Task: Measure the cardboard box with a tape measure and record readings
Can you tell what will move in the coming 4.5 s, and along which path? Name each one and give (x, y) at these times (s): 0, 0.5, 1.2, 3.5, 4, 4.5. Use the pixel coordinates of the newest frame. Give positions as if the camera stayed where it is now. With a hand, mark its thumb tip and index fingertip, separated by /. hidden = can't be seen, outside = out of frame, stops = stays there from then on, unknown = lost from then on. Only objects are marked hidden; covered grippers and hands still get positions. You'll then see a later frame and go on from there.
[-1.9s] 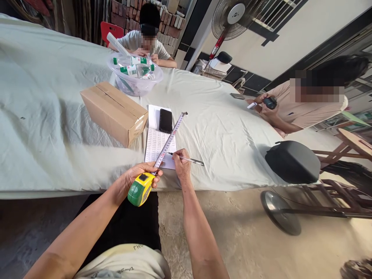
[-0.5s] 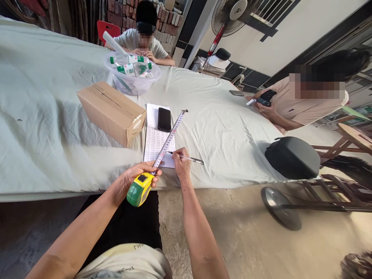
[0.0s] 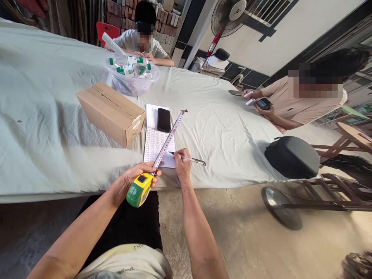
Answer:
yellow and green tape measure: (139, 189) (140, 189) (140, 189) (89, 232) (67, 248) (73, 243)
pen: (187, 158) (186, 158) (187, 158) (178, 150) stops
cardboard box: (112, 114) (112, 114) (112, 114) (109, 120) (102, 131) (102, 131)
left hand: (159, 172)/(163, 167) (159, 172)/(163, 167) (159, 172)/(163, 167) (108, 192)/(112, 188) (87, 204)/(95, 202) (91, 200)/(96, 199)
right hand: (178, 154)/(177, 157) (177, 154)/(176, 157) (178, 154)/(177, 157) (122, 146)/(145, 120) (130, 153)/(141, 124) (130, 153)/(140, 124)

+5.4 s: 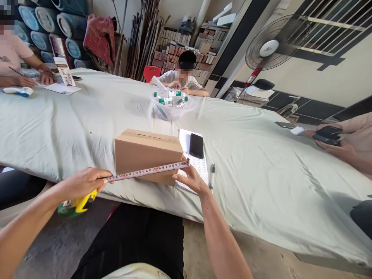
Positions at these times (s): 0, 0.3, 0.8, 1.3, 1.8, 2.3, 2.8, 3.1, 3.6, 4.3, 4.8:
yellow and green tape measure: (78, 203) (68, 168) (78, 165) (122, 218) (123, 221) (130, 217) (164, 197) (164, 193) stops
pen: (212, 177) (212, 177) (212, 177) (212, 177) (212, 177) (212, 177) (212, 177) (219, 185) (249, 188) (228, 189) (225, 187)
cardboard box: (148, 157) (151, 161) (152, 162) (158, 147) (161, 141) (157, 136) stops
left hand: (108, 182)/(105, 191) (98, 161)/(101, 165) (105, 159)/(106, 164) (138, 187)/(140, 189) (136, 190)/(139, 193) (142, 187)/(145, 188) (178, 180)/(181, 176) stops
right hand: (174, 174)/(177, 148) (175, 180)/(177, 154) (175, 180)/(177, 159) (174, 168)/(185, 151) (180, 162)/(185, 148) (161, 161)/(176, 144) (221, 177)/(209, 170) (225, 185)/(218, 183) (237, 182)/(237, 179) (208, 181)/(209, 181) (205, 180)/(206, 182)

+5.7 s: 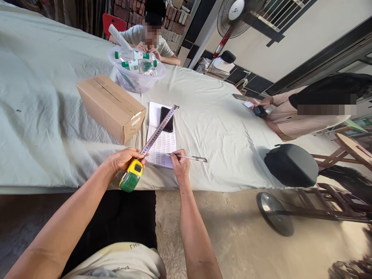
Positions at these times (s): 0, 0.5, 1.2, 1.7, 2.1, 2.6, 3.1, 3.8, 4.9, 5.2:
yellow and green tape measure: (132, 175) (132, 175) (132, 175) (132, 175) (132, 175) (132, 175) (132, 175) (128, 181) (67, 230) (51, 246)
pen: (188, 157) (188, 157) (188, 157) (188, 157) (190, 158) (188, 157) (192, 158) (174, 161) (166, 135) (166, 135)
cardboard box: (111, 108) (111, 108) (111, 108) (111, 108) (111, 108) (111, 108) (111, 108) (111, 108) (100, 122) (97, 126)
left hand: (144, 158)/(148, 156) (144, 158)/(149, 156) (145, 158)/(150, 156) (144, 159)/(150, 156) (145, 158)/(149, 156) (145, 158)/(150, 156) (144, 159)/(150, 155) (142, 159)/(146, 158) (88, 192)/(96, 191) (78, 203)/(87, 202)
right hand: (173, 154)/(173, 156) (173, 154)/(173, 156) (174, 154)/(173, 156) (174, 154)/(174, 156) (175, 154)/(175, 156) (175, 154)/(175, 156) (176, 154)/(176, 156) (175, 152)/(175, 146) unknown

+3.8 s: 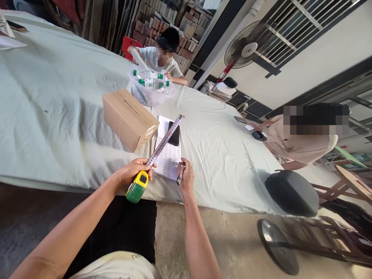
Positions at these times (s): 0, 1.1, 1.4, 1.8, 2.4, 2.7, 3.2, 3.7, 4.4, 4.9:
yellow and green tape measure: (138, 187) (81, 227) (67, 240) (80, 238) (56, 228) (7, 197) (30, 145) (42, 180) (97, 217) (91, 215)
pen: (181, 173) (179, 148) stops
cardboard box: (130, 119) (121, 129) (118, 132) (123, 130) (125, 138) (131, 144) (132, 149) (133, 145) (135, 122) (132, 119)
left hand: (153, 168)/(156, 167) (104, 192)/(109, 192) (94, 202)/(101, 202) (104, 195)/(107, 195) (93, 189)/(96, 194) (69, 168)/(72, 177) (68, 140)/(82, 146) (84, 158)/(91, 164) (110, 183)/(117, 184) (105, 179)/(110, 179)

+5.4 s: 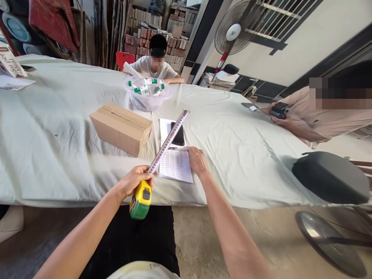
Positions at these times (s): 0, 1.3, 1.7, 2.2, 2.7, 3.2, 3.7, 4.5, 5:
yellow and green tape measure: (141, 200) (150, 187) stops
pen: (179, 149) (206, 175) (206, 174) (205, 173) (208, 174) stops
left hand: (155, 174)/(157, 173) (171, 176)/(174, 170) stops
right hand: (192, 153)/(185, 149) (190, 169)/(190, 171) (189, 169)/(189, 171) (188, 169)/(188, 171) (189, 169)/(190, 172) stops

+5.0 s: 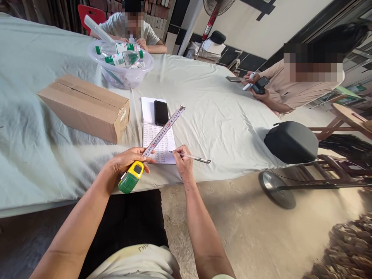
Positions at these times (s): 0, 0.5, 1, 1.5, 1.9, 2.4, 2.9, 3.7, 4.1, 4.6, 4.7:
yellow and green tape measure: (131, 177) (131, 178) (131, 177) (133, 181) (105, 228) (99, 234) (92, 241) (101, 242) (71, 262) outside outside
pen: (191, 157) (190, 156) (201, 157) (177, 140) stops
cardboard box: (86, 109) (86, 109) (86, 109) (86, 109) (86, 109) (87, 117) (105, 126) (104, 130) (110, 128) (111, 135) (110, 137)
left hand: (152, 161)/(154, 156) (151, 160)/(154, 156) (150, 160)/(153, 155) (146, 160)/(149, 153) (118, 198)/(124, 189) unknown
right hand: (175, 151)/(176, 155) (175, 151)/(176, 155) (185, 147)/(184, 149) (188, 135)/(188, 126) (124, 146)/(148, 111) (118, 146)/(134, 103) (130, 151)/(147, 118) (130, 150)/(145, 121) (136, 145)/(146, 116) (137, 149)/(143, 118) (138, 149)/(143, 119)

